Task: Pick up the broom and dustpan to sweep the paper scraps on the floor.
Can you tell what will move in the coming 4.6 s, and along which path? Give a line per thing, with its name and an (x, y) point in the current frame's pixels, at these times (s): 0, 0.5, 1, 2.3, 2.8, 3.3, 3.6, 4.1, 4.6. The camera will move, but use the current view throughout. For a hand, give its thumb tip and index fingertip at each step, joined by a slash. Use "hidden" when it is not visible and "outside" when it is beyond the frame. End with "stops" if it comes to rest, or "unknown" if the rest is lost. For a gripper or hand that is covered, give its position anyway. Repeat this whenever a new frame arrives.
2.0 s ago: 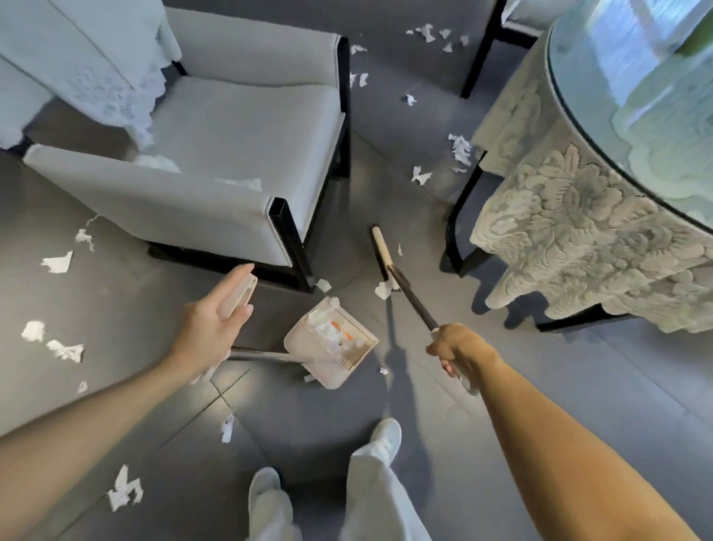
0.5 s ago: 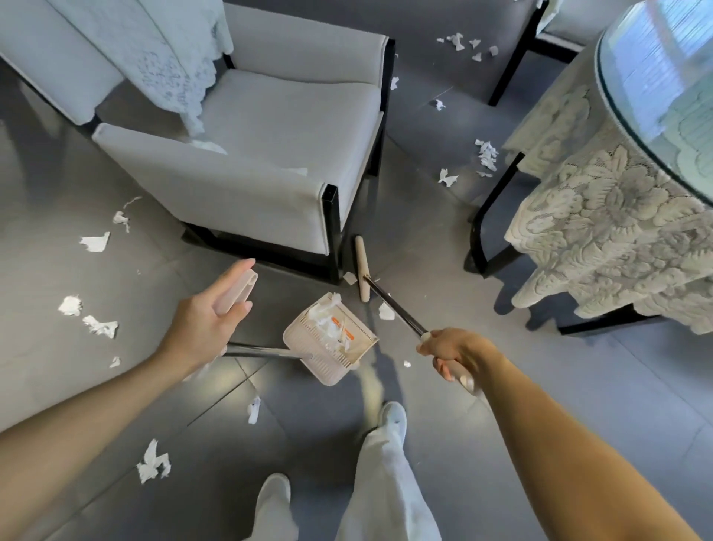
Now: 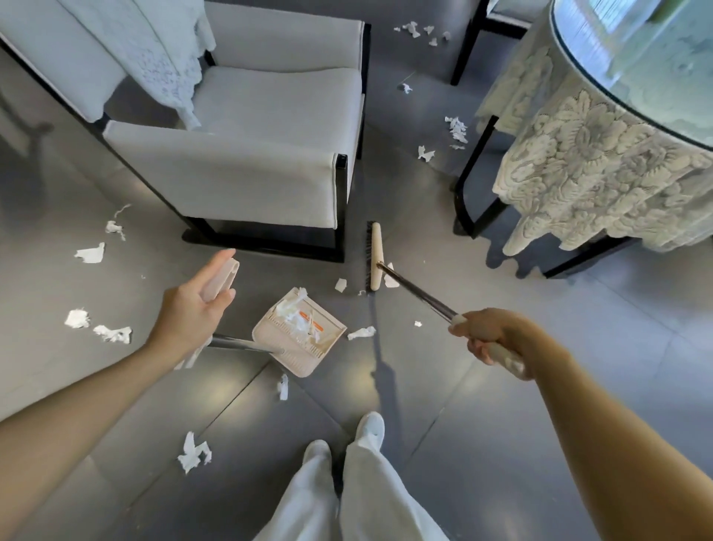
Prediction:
small broom with metal shaft: (421, 294) (400, 321) (377, 349) (136, 529) outside outside outside outside (124, 295)
beige long-handled dustpan: (297, 334) (297, 321) (230, 343) outside outside outside outside outside outside
white paper scrap: (391, 276) (381, 302) (307, 305) stops
large crumpled paper scrap: (194, 453) (194, 453) (194, 453) (194, 453) (194, 453) (139, 463) (126, 392) (140, 375) (153, 361)
left hand: (229, 290)/(232, 249) (216, 273)/(217, 234) (172, 283)/(178, 248) outside outside outside outside outside outside
right hand: (453, 332)/(457, 333) (427, 370)/(425, 376) (391, 420)/(394, 412) outside outside outside outside outside (95, 347)/(85, 346)

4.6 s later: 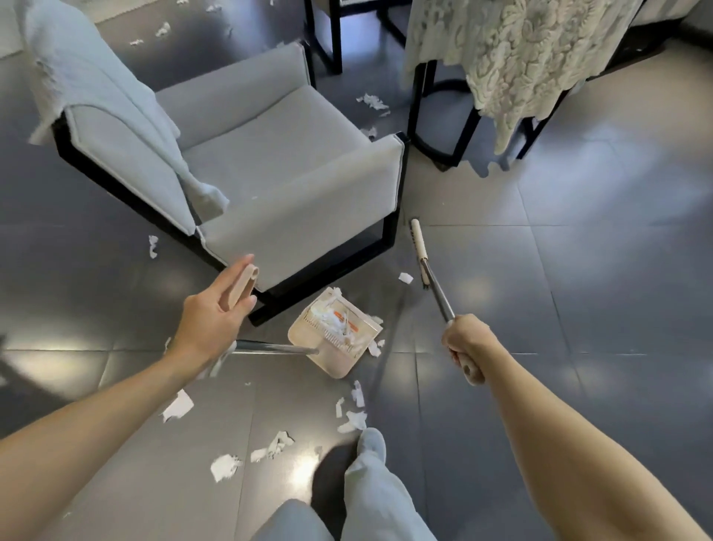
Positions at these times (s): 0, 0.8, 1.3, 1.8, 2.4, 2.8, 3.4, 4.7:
small broom with metal shaft: (439, 292) (341, 392) outside outside outside outside outside outside
beige long-handled dustpan: (333, 334) (225, 385) (37, 528) outside outside outside outside outside
twisted white paper scrap: (374, 348) (313, 358) hidden hidden hidden hidden hidden hidden
small square paper scrap: (405, 278) (309, 338) hidden hidden hidden hidden hidden hidden
white paper scrap: (377, 321) (363, 333) hidden hidden hidden hidden hidden hidden
narrow white paper scrap: (358, 394) (358, 394) (358, 394) (358, 394) outside outside outside hidden
large crumpled paper scrap: (352, 421) (352, 421) (243, 477) outside outside outside outside outside
long crumpled paper scrap: (272, 446) (272, 446) (272, 446) (210, 444) (20, 471) outside outside outside
flat white paper scrap: (178, 406) (178, 406) (178, 406) (178, 406) (178, 406) (178, 406) (178, 406) (173, 391)
paper scrap with thin tail: (176, 367) (176, 367) (176, 367) (176, 367) (176, 367) (176, 367) (176, 367) outside
left hand: (252, 298)/(252, 254) (165, 323)/(166, 286) outside outside outside outside outside outside
right hand: (461, 342)/(447, 352) (358, 455)/(354, 459) outside outside outside outside outside outside

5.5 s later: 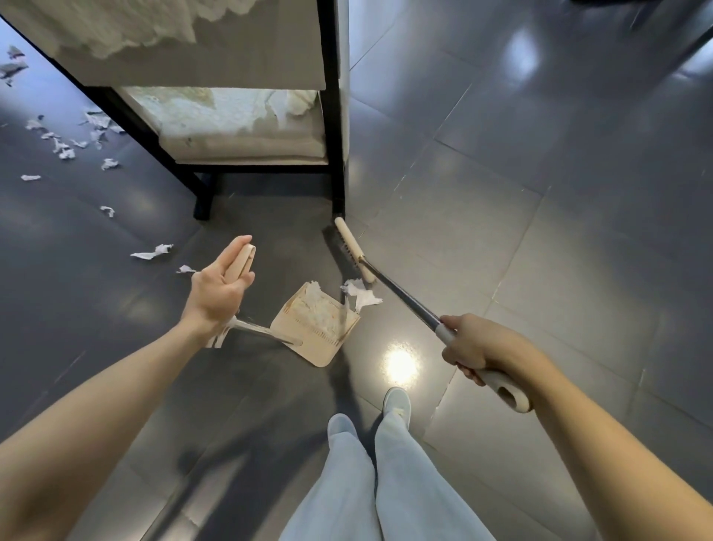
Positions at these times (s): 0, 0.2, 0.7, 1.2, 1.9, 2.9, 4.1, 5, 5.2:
small broom with metal shaft: (407, 299) (414, 300) (356, 334) (256, 308) (56, 208) (118, 167) outside outside outside
beige long-handled dustpan: (314, 325) (321, 333) (314, 337) (212, 331) (37, 297) (68, 194) outside outside outside
twisted paper strip: (152, 252) (152, 252) (152, 252) (152, 252) (152, 252) (67, 187) hidden hidden hidden
left hand: (250, 271)/(253, 233) (250, 281)/(253, 242) (243, 286)/(239, 246) (73, 335)/(25, 297) outside outside outside outside outside
right hand: (454, 351)/(436, 335) (452, 350)/(436, 340) (393, 372)/(383, 366) (305, 323)/(291, 330) (111, 227)/(101, 222) (161, 147)/(153, 159) outside/(4, 98) outside outside

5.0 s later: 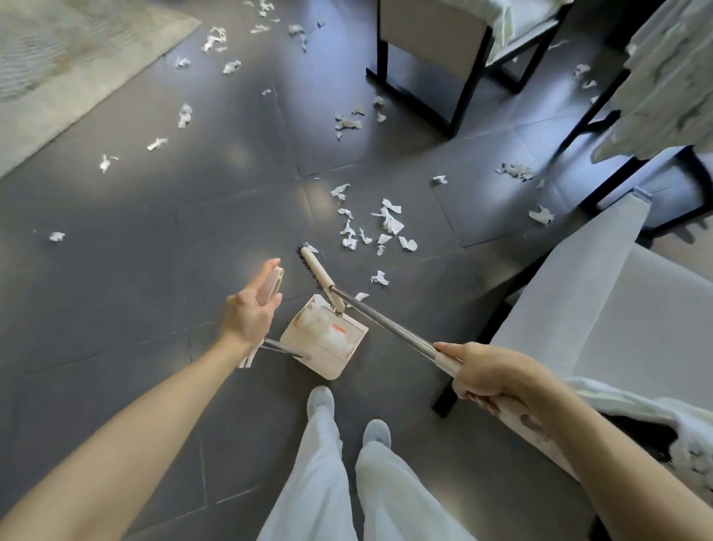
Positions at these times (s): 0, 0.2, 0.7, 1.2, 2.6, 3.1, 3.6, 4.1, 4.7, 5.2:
small broom with metal shaft: (388, 323) (400, 270) (442, 217) (417, 222) outside outside outside outside outside outside
beige long-handled dustpan: (323, 338) (318, 306) (351, 252) (366, 216) outside outside outside outside outside outside
cluster of torn paper scraps: (352, 235) (352, 235) (352, 235) (371, 178) outside outside outside outside outside outside
left hand: (278, 294)/(277, 260) (281, 265)/(286, 230) (311, 210)/(314, 180) (329, 171)/(326, 141) outside outside outside outside outside outside
right hand: (464, 385)/(426, 343) (456, 322)/(434, 292) (470, 257)/(457, 251) (478, 259)/(445, 243) outside outside outside outside outside outside

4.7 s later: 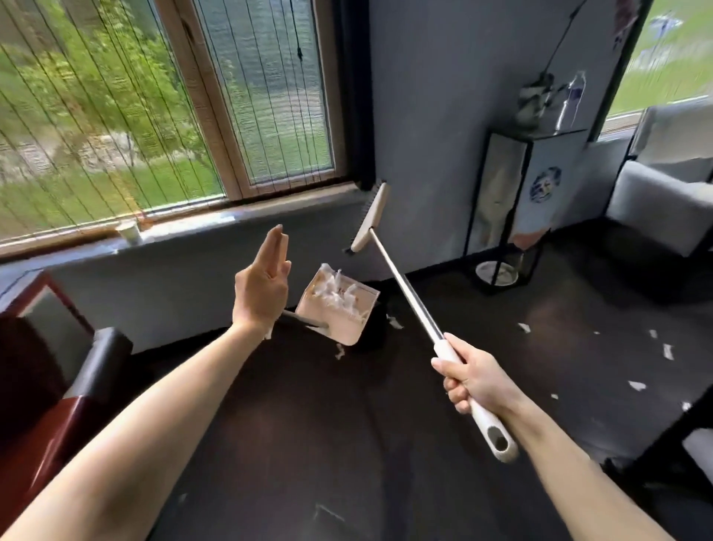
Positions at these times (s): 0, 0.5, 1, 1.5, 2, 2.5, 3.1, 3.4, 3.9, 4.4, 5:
small broom with metal shaft: (410, 292) (430, 240) (435, 210) (431, 209) (421, 226) (420, 234) (429, 244) (433, 258) (431, 265) stops
beige long-handled dustpan: (335, 307) (346, 243) (348, 236) (351, 235) (350, 226) (363, 246) (359, 232) (367, 241) (367, 245) (362, 223) (362, 227)
cluster of torn paper scraps: (335, 291) (347, 236) (363, 239) (363, 239) (363, 239) (368, 251) (375, 253) stops
left hand: (286, 264)/(274, 226) (324, 216)/(329, 189) (363, 277)/(381, 261) (380, 288)/(382, 257) (373, 284)/(387, 263) (379, 328)/(396, 310) (372, 318)/(390, 300) (377, 314)/(395, 299) (382, 343)/(399, 328) (379, 318)/(395, 302) (370, 255)/(375, 246)
right hand: (432, 364)/(440, 330) (441, 280)/(451, 265) (443, 248)/(455, 234) (434, 246)/(448, 234) (424, 261)/(438, 251) (422, 271)/(435, 260) (428, 276)/(441, 266) (433, 291)/(445, 282) (434, 299)/(444, 289) (431, 300)/(442, 290) (430, 305)/(441, 295)

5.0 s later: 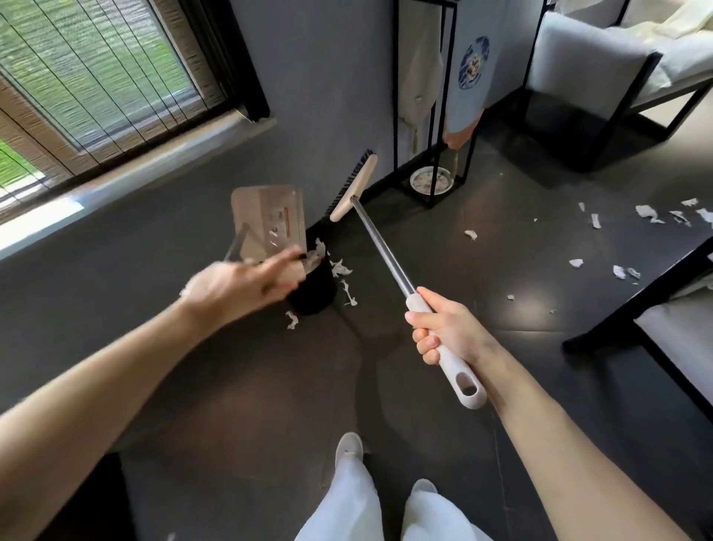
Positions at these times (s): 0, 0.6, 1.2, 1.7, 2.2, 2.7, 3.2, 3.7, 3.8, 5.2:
small broom with metal shaft: (388, 257) (449, 418) outside hidden hidden hidden hidden outside outside outside
beige long-handled dustpan: (267, 223) (322, 425) outside hidden hidden hidden hidden hidden outside outside
left hand: (296, 271)/(298, 243) (322, 288)/(331, 231) outside unknown
right hand: (406, 316)/(413, 286) (461, 511)/(477, 459) outside unknown

